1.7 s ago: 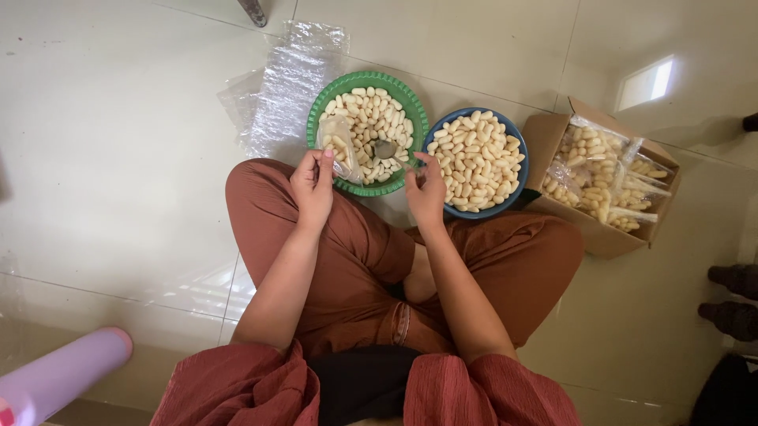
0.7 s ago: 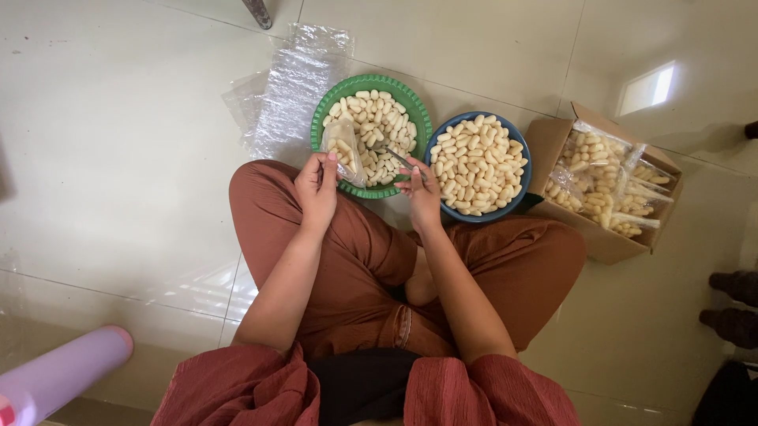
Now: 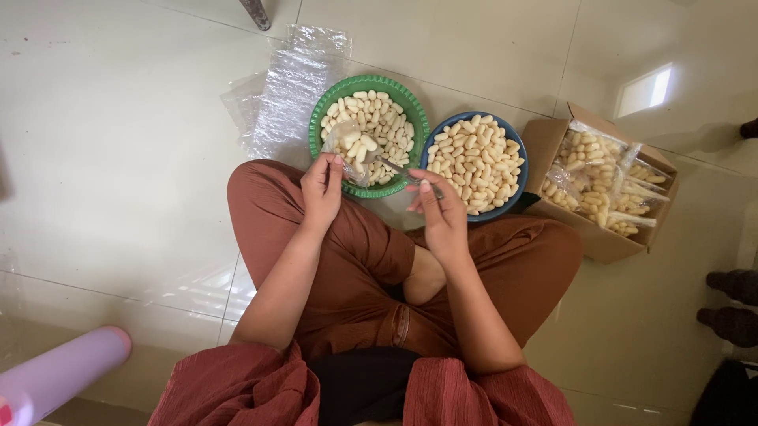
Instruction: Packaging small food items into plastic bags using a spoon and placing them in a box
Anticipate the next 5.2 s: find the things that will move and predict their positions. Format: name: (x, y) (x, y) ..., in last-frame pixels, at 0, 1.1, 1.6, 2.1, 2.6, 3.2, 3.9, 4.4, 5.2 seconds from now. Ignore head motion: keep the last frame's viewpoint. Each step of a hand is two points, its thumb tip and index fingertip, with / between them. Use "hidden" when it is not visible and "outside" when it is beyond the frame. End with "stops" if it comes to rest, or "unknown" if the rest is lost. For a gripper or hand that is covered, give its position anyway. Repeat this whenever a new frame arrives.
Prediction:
metal spoon: (392, 166) (409, 167) (403, 163) (406, 158) (417, 157) (396, 181) (409, 171) (417, 162) (411, 172)
clear plastic bag of snacks: (348, 150) (348, 148) (348, 148) (350, 148) (347, 146) (344, 135) (344, 135) (358, 148) (345, 139)
left hand: (336, 156)/(344, 172) (332, 154)/(342, 167) (331, 154)/(341, 167) (337, 155)/(344, 167) (329, 153)/(339, 164) (330, 152)/(338, 154) (332, 152)/(340, 153) (347, 156)/(354, 163) (326, 145)/(333, 151)
right hand: (427, 185)/(412, 170) (421, 180)/(415, 173) (428, 182)/(420, 172) (438, 179)/(425, 165) (440, 182)/(429, 165) (421, 182)/(407, 177) (444, 184)/(429, 176) (457, 185)/(442, 167) (433, 189)/(424, 172)

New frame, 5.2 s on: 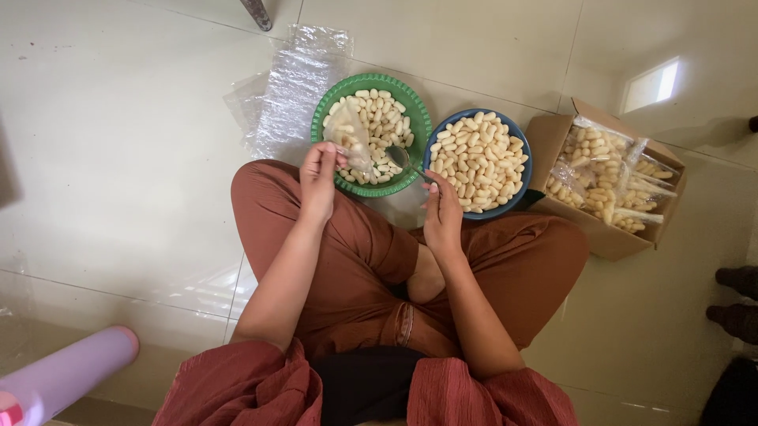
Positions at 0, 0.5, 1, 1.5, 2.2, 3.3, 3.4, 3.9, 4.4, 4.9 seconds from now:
metal spoon: (415, 169) (411, 170) (388, 176) (389, 180) (406, 177) (443, 143) (434, 147) (414, 155) (403, 162) (393, 169)
clear plastic bag of snacks: (348, 137) (349, 134) (345, 130) (346, 132) (346, 134) (369, 145) (372, 147) (363, 143) (405, 184) (451, 234)
left hand: (329, 144)/(336, 150) (328, 144)/(337, 146) (327, 144)/(337, 146) (330, 144)/(341, 147) (332, 143)/(341, 147) (359, 156)/(365, 164) (363, 158)/(367, 167) (347, 152)/(357, 158) (393, 191)/(399, 195) (448, 239)/(424, 197)
right hand: (437, 186)/(428, 169) (438, 184)/(427, 170) (417, 182)/(402, 173) (410, 184)/(395, 177) (448, 180)/(430, 175) (503, 162)/(483, 151) (490, 164)/(469, 152) (449, 180)/(437, 164) (402, 209)/(433, 164) (461, 230)/(456, 220)

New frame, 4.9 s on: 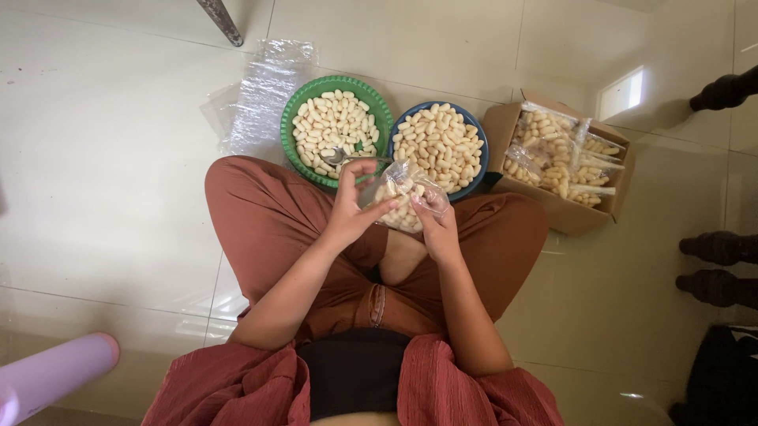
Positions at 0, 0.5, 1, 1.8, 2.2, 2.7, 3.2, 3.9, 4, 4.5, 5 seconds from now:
clear plastic bag of snacks: (403, 199) (427, 209) (412, 213) (400, 210) (396, 203) (395, 210) (399, 198) (385, 195) (385, 196) (390, 207) (398, 204)
left hand: (398, 202)/(374, 165) (426, 220)/(428, 182) (414, 202)/(410, 197) (401, 193)/(397, 192) (396, 186)/(393, 185) (393, 191)/(392, 197) (376, 199)/(386, 168) (386, 223)/(388, 212) (386, 223)/(389, 210) (388, 226)/(388, 223) (392, 224)/(391, 224)
right hand: (412, 195)/(407, 187) (441, 200)/(440, 195) (425, 197)/(420, 199) (401, 204)/(431, 179) (401, 202)/(422, 177) (396, 209)/(418, 181) (404, 211)/(409, 207) (426, 213)/(404, 212) (423, 215)/(419, 196) (390, 224)/(392, 216) (388, 221)/(389, 213)

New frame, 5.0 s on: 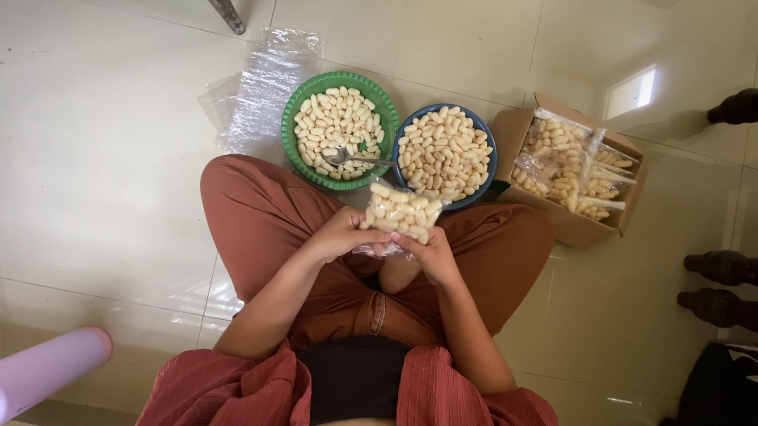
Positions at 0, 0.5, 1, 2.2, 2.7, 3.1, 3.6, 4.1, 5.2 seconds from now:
clear plastic bag of snacks: (399, 215) (401, 206) (398, 211) (400, 213) (405, 209) (415, 205) (421, 200) (393, 207) (398, 193)
left hand: (392, 236)/(391, 236) (389, 221)/(385, 243) (388, 237)/(375, 265) (378, 239)/(366, 200) (386, 221)/(371, 215) (388, 218)/(378, 212) (395, 224)/(396, 224) (390, 214)/(379, 209) (414, 233)/(406, 230)
right hand: (389, 233)/(390, 224) (391, 225)/(394, 218) (387, 228)/(388, 214) (385, 230)/(387, 216) (391, 223)/(393, 212) (398, 217)/(402, 204) (407, 213)/(411, 205) (380, 232)/(393, 243) (397, 227)/(391, 236)

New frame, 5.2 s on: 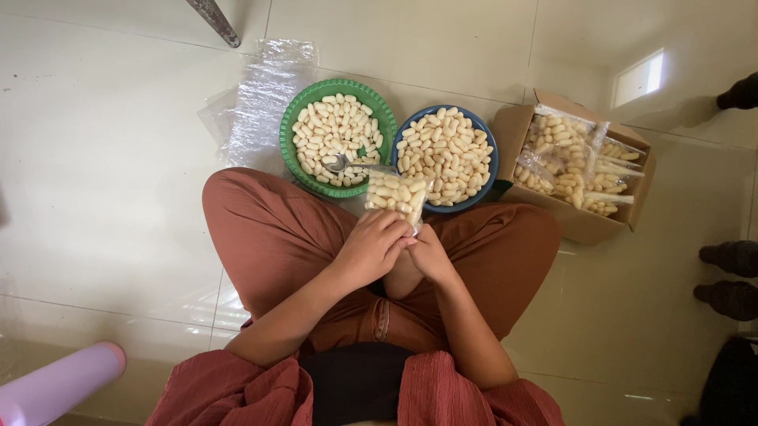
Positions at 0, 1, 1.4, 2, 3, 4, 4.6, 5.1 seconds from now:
clear plastic bag of snacks: (396, 200) (375, 207) (375, 206) (388, 206) (380, 216) (360, 199) (338, 188) (357, 196)
left hand: (413, 240)/(405, 237) (390, 222)/(387, 212) (385, 223)/(387, 213) (372, 212)/(377, 209) (390, 226)/(392, 220) (367, 200)/(365, 191) (330, 186)/(326, 177) (353, 193)/(350, 185)
right hand: (397, 234)/(390, 243) (395, 237)/(412, 217) (398, 236)/(407, 233) (394, 252)/(405, 257) (401, 251)/(388, 240) (380, 227)/(403, 212) (421, 230)/(423, 221) (400, 243)/(398, 236)

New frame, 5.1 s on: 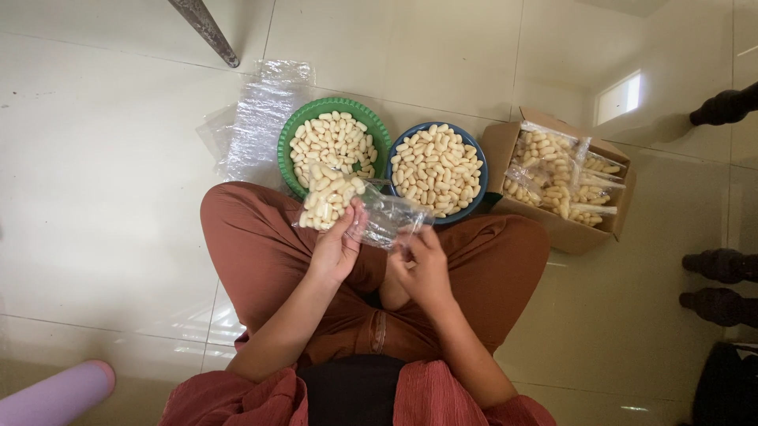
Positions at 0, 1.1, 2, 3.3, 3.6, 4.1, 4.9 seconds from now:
clear plastic bag of snacks: (353, 206) (341, 201) (332, 202) (357, 214) (359, 213) (360, 213) (366, 215)
left hand: (349, 204)/(346, 196) (338, 202)/(331, 192) (325, 205)/(317, 191) (356, 215)/(354, 204) (358, 215)/(355, 204) (357, 216)/(354, 204) (366, 218)/(361, 206)
right hand: (394, 251)/(393, 245) (422, 251)/(415, 227) (433, 237)/(438, 241) (425, 240)/(452, 268) (423, 254)/(453, 281) (425, 251)/(440, 267) (434, 243)/(459, 272)

